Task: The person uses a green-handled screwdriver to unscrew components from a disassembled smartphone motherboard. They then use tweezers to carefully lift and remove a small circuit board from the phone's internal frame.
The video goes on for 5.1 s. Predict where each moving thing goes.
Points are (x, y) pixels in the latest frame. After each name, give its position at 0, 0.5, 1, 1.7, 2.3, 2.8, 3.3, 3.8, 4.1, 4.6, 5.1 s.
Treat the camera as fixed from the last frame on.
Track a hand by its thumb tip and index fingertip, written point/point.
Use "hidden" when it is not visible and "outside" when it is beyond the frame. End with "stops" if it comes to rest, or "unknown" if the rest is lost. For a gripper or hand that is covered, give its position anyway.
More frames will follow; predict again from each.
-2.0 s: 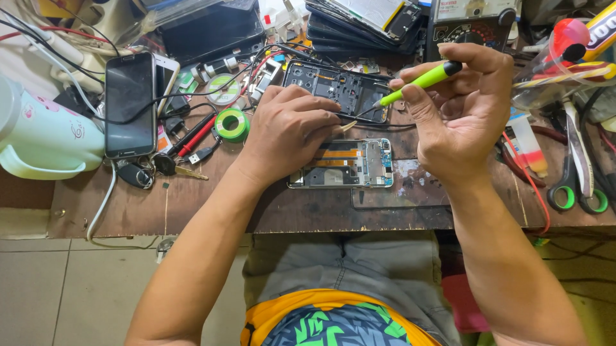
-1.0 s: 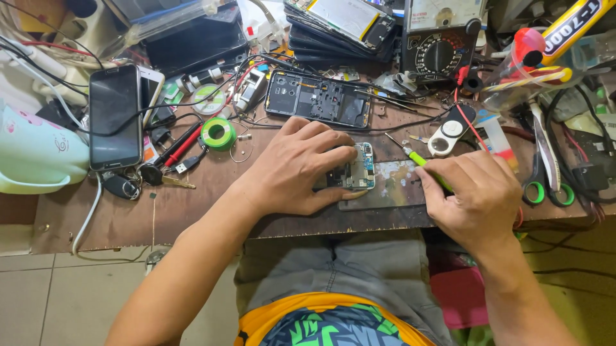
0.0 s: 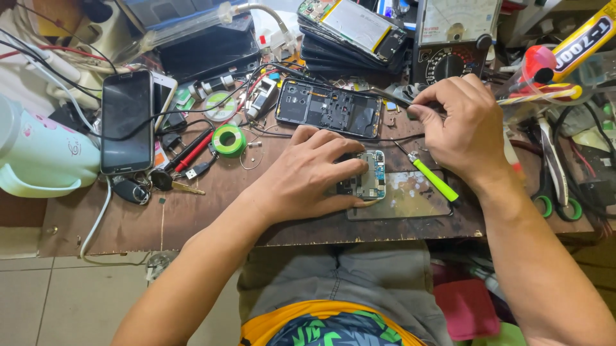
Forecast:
metal tweezers with black grip: (404, 102) (436, 72) (441, 36) (441, 33) (437, 23) outside (446, 0) (441, 30) (436, 25) (434, 13) (426, 10)
phone frame with orange ribbon cables: (339, 176) (350, 119) (342, 70) (345, 81) (318, 71) (313, 67) (318, 73) (320, 75) (320, 76) (319, 78) (320, 72)
small blue circuit board with metal shield: (372, 175) (383, 120) (384, 81) (395, 85) (363, 76) (358, 75) (362, 81) stops
left hand: (365, 202)/(358, 171) (378, 145)/(364, 116) (339, 47)/outside (379, 65)/(369, 30) (348, 63)/(345, 39) (348, 60)/(344, 37) (353, 66)/(347, 44) (353, 69)/(348, 46) (354, 69)/(349, 46) (355, 70)/(351, 50) (352, 63)/(351, 45)
right hand: (415, 104)/(422, 108) (392, 88)/(395, 95) (400, 57)/(399, 72) (409, 61)/(407, 78) (413, 55)/(420, 37) (418, 40)/(422, 35) (415, 44)/(433, 34) (413, 61)/(431, 54) (408, 59)/(422, 50) (408, 49)/(420, 41) (412, 43)/(417, 40)

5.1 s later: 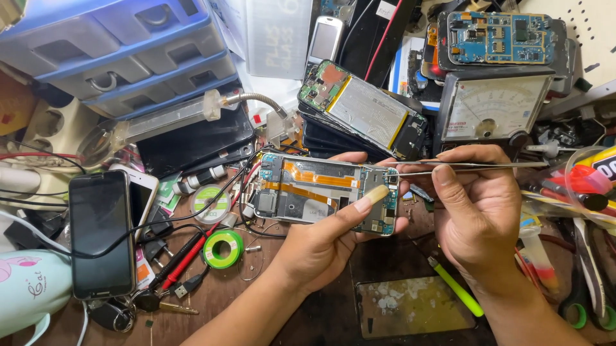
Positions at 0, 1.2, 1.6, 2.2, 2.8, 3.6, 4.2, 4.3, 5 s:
metal tweezers with black grip: (467, 167) (475, 171) (478, 176) (475, 173) (487, 163) (460, 211) (455, 214) (454, 213) (457, 218)
phone frame with orange ribbon cables: (327, 193) (330, 197) (332, 198) (336, 200) (326, 194) (301, 186) stops
small blue circuit board with metal shield: (378, 200) (383, 211) (383, 214) (389, 216) (376, 204) (344, 174) stops
left hand: (368, 203)/(364, 158) (372, 210)/(370, 165) (375, 211)/(383, 169) (384, 215)/(389, 174) (344, 188)/(373, 163) (307, 169)/(323, 143) (313, 171)/(323, 143) (314, 170)/(324, 144) (311, 169)/(331, 147)
right hand: (439, 171)/(444, 161) (452, 172)/(459, 168) (453, 179)/(458, 172) (453, 174)/(463, 171) (471, 165)/(476, 157) (419, 207)/(429, 197) (412, 208)/(420, 197) (412, 208)/(421, 198) (416, 210)/(431, 204)

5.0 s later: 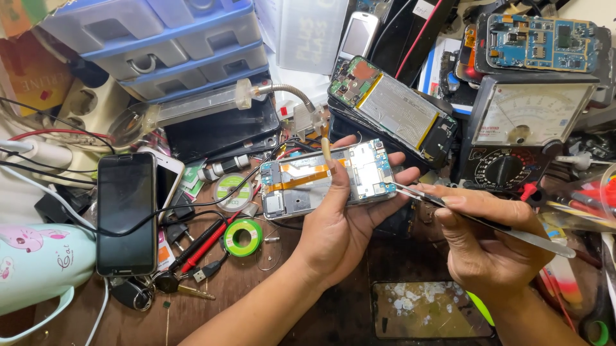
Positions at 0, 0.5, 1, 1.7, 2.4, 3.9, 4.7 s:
metal tweezers with black grip: (483, 220) (518, 202) (499, 209) (499, 210) (483, 192) (505, 215) (494, 224)
phone frame with orange ribbon cables: (327, 180) (335, 183) (359, 193) (357, 192) (353, 191) (328, 183) (326, 183)
small blue circuit board with metal shield: (372, 171) (383, 177) (412, 206) (410, 206) (409, 204) (377, 184) (375, 182)
left hand: (336, 162)/(355, 143) (389, 188)/(367, 145) (411, 218)/(407, 164) (414, 214)/(405, 164) (410, 211)/(402, 162) (363, 172)/(366, 151) (364, 172)/(361, 148)
right hand: (441, 210)/(457, 205) (491, 191)/(501, 182) (459, 204)/(476, 196) (456, 202)/(468, 199) (455, 196)/(463, 185) (468, 219)/(476, 201) (449, 220)/(462, 210)

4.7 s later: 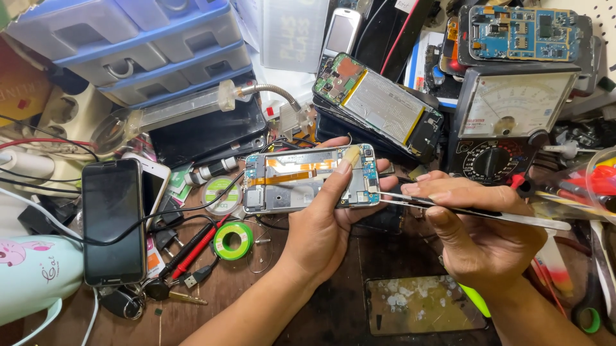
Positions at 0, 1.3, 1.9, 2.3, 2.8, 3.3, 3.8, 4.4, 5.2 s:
metal tweezers with black grip: (475, 211) (487, 219) (477, 206) (484, 201) (513, 166) (506, 169) (500, 173) (542, 195) (432, 204)
phone frame with orange ribbon cables: (311, 179) (344, 193) (344, 192) (338, 191) (332, 189) (319, 187) (318, 186) (295, 169) (305, 176)
small blue circuit board with metal shield: (360, 176) (376, 204) (398, 196) (409, 203) (432, 183) (418, 186) (416, 184) (450, 215) (408, 232)
left hand: (348, 166)/(345, 142) (371, 183)/(397, 184) (382, 195)/(404, 188) (374, 188)/(393, 172) (380, 188)/(379, 167) (387, 203)/(357, 152) (389, 201)/(360, 152) (355, 175)/(341, 137) (365, 184)/(352, 151)
right hand: (432, 210)/(444, 199) (453, 228)/(468, 208) (399, 273)/(443, 211) (406, 243)/(455, 209) (435, 222)/(485, 181) (416, 228)/(475, 182) (414, 222)/(469, 186) (436, 233)/(509, 199) (408, 237)/(408, 179)

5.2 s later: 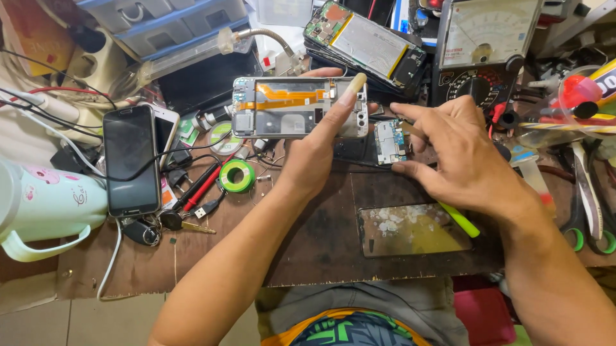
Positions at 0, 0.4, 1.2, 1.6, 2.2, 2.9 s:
metal tweezers with black grip: (419, 133) (430, 124) (497, 131) (409, 205) (409, 212) (429, 162)
phone frame with orange ribbon cables: (300, 108) (341, 127) (391, 119) (352, 207) stops
small blue circuit board with metal shield: (391, 142) (384, 160) stops
left hand: (351, 98)/(340, 74) (393, 138)/(377, 97) (291, 100)/(298, 55) (212, 65)/(219, 57) (269, 53)/(253, 52) (264, 101)/(268, 93)
right hand: (399, 168)/(396, 110) (387, 174)/(397, 100) (418, 168)/(485, 153) (390, 241)/(388, 179) (389, 245)/(387, 178) (430, 168)/(432, 155)

